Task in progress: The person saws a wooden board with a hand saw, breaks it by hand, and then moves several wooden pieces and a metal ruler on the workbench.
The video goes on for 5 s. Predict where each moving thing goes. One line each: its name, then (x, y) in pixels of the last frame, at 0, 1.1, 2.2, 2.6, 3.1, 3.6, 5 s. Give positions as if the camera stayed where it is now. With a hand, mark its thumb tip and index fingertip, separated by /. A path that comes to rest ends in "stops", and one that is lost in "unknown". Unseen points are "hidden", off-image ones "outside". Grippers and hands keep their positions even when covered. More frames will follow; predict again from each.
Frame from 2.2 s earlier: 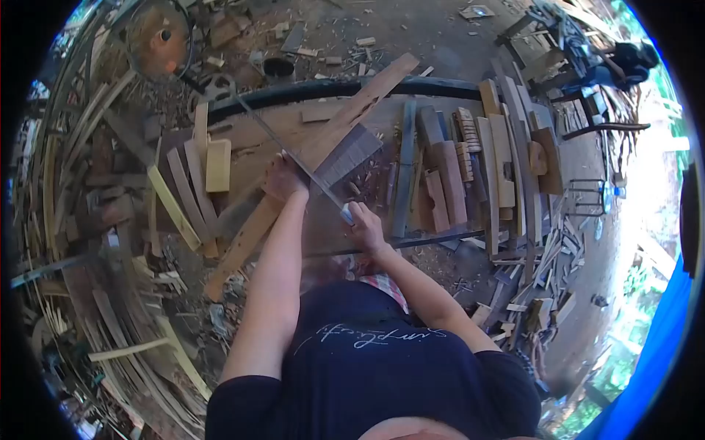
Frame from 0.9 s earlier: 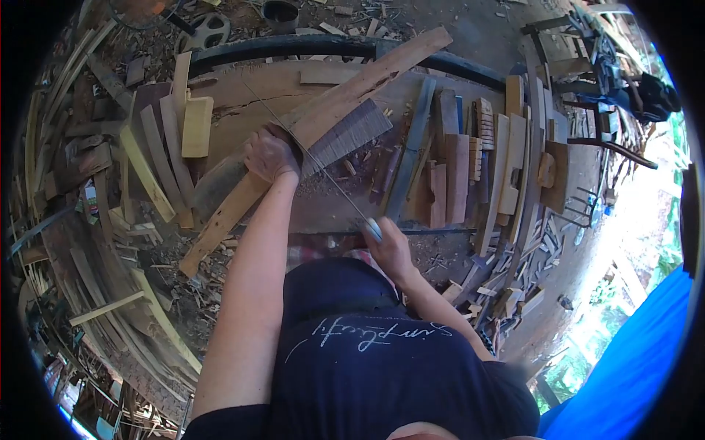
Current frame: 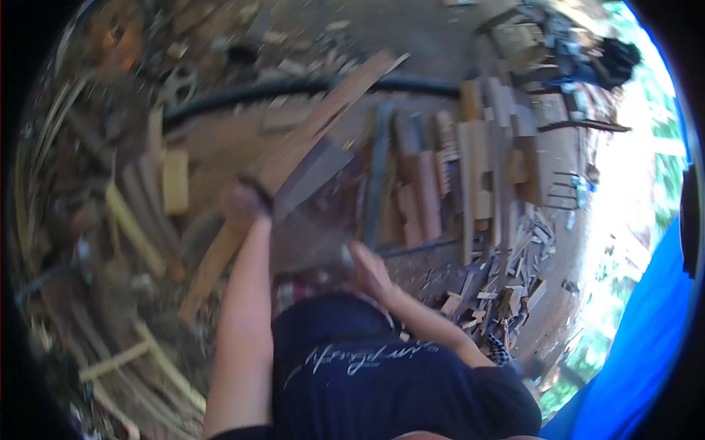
hand saw with light blue handle: (295, 214) (315, 230) (279, 203) (298, 218) (279, 200) (278, 199) (307, 225)
right hand: (339, 266)/(348, 247) (360, 279)/(367, 272) (325, 249)/(335, 243) (346, 269)/(356, 263) (336, 260)/(346, 254) (334, 255)/(342, 248) (370, 288)/(374, 282)

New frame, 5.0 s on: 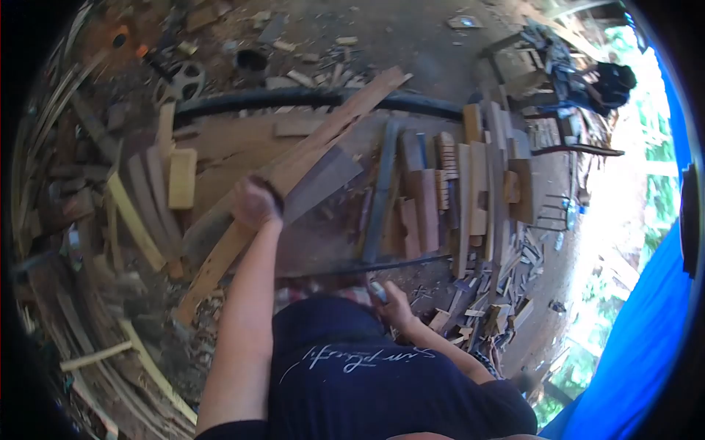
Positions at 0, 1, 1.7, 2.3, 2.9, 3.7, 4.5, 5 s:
hand saw with light blue handle: (314, 231) (319, 238) (304, 221) (279, 194) (284, 197) (280, 190) (265, 191) (290, 205)
left hand: (252, 182)/(248, 183) (248, 181)/(245, 183) (247, 182)/(245, 182) (246, 184)/(243, 184) (249, 185)/(248, 183) (253, 175)/(247, 183) (245, 192)/(246, 199) (246, 195)/(243, 198)
right hand: (371, 295)/(376, 290) (358, 294)/(366, 283) (343, 268)/(351, 262) (329, 253)/(337, 247) (330, 255)/(338, 247) (316, 240)/(325, 228) (321, 239)/(328, 228) (358, 252)/(364, 242)

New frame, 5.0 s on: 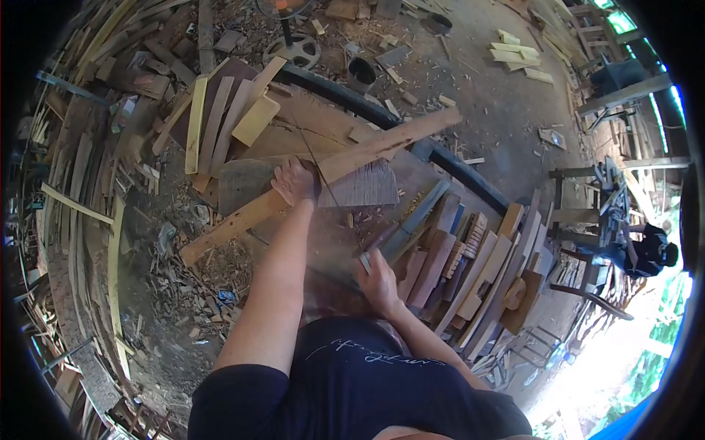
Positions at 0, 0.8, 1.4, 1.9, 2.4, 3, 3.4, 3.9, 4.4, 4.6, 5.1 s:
hand saw with light blue handle: (329, 190) (339, 201) (340, 202) (339, 202) (339, 202) (323, 172) (335, 198) (340, 203) (333, 194) (321, 169) (320, 170)
right hand: (357, 261)/(368, 257) (373, 280)/(383, 275) (371, 277)/(381, 275) (372, 277)/(382, 275) (373, 278)/(383, 277) (347, 231)/(357, 229) (366, 272)/(376, 269) (372, 277)/(381, 272) (364, 268)/(373, 269) (345, 234)/(355, 232) (348, 232)/(356, 229)

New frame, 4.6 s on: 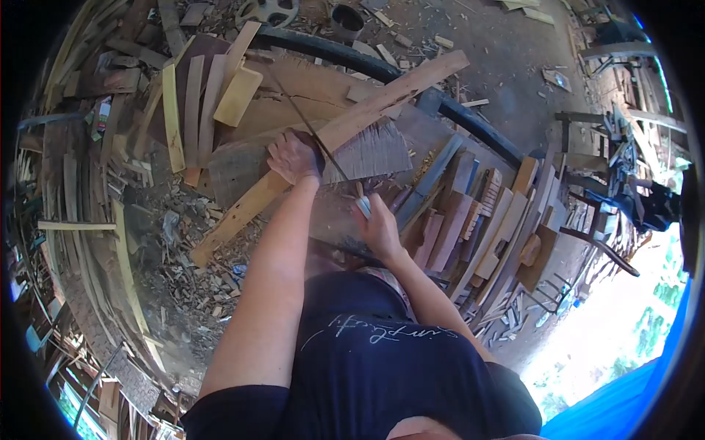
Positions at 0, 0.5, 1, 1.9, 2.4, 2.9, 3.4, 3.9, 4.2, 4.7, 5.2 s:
hand saw with light blue handle: (321, 144) (320, 146) (321, 144) (350, 173) (345, 171) (343, 170) (331, 153) (336, 158) (331, 150) (338, 159) (324, 142)
right hand: (357, 212)/(368, 209) (361, 210)/(369, 206) (353, 200)/(366, 197) (389, 249)/(402, 251) (388, 251)/(400, 245) (392, 251)/(402, 245) (381, 230)/(386, 210) (386, 238)/(395, 228) (374, 223)/(385, 216) (383, 232)/(396, 229) (367, 213)/(377, 209)

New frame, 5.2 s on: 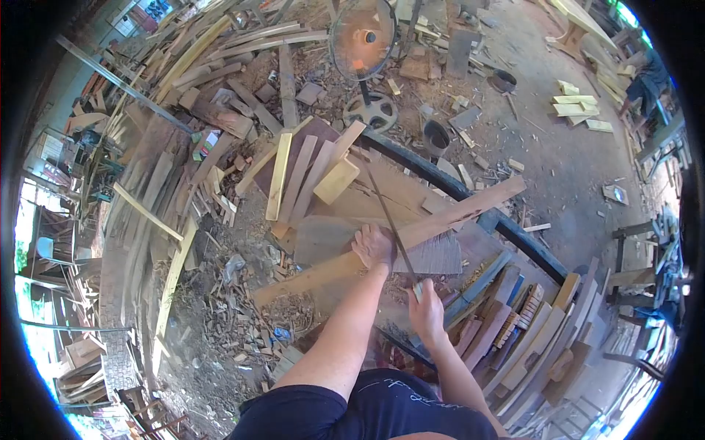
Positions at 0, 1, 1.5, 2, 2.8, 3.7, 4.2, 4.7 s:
hand saw with light blue handle: (395, 234) (398, 241) (396, 236) (400, 241) (411, 272) (409, 286) (409, 263) (409, 263)
right hand: (414, 299)/(424, 297) (416, 301)/(427, 297) (410, 294)/(421, 288) (415, 299)/(426, 291) (426, 335)/(436, 330) (425, 340)/(436, 336) (418, 313)/(429, 311) (420, 318)/(432, 315)

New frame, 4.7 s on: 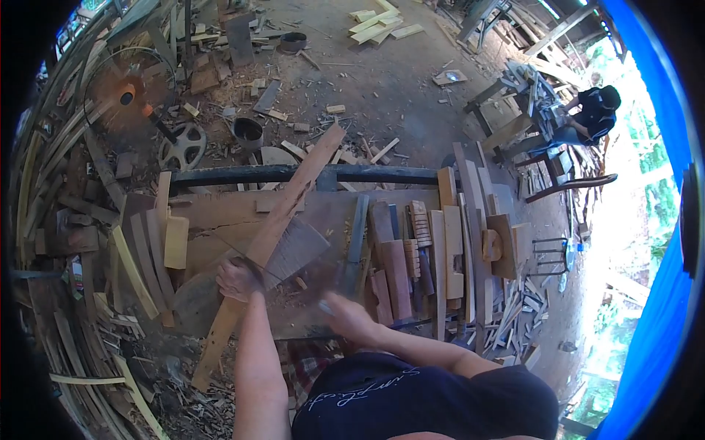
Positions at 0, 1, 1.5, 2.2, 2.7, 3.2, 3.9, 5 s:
hand saw with light blue handle: (273, 275) (268, 271) (262, 267) (266, 273) (289, 290) (292, 288) (286, 286) (256, 264)
right hand: (322, 313)/(330, 303) (316, 309)/(323, 299) (306, 304)/(310, 296) (313, 307)/(316, 292) (346, 331)/(350, 320) (345, 326)/(349, 317) (340, 325)/(347, 315) (306, 304)/(314, 295)

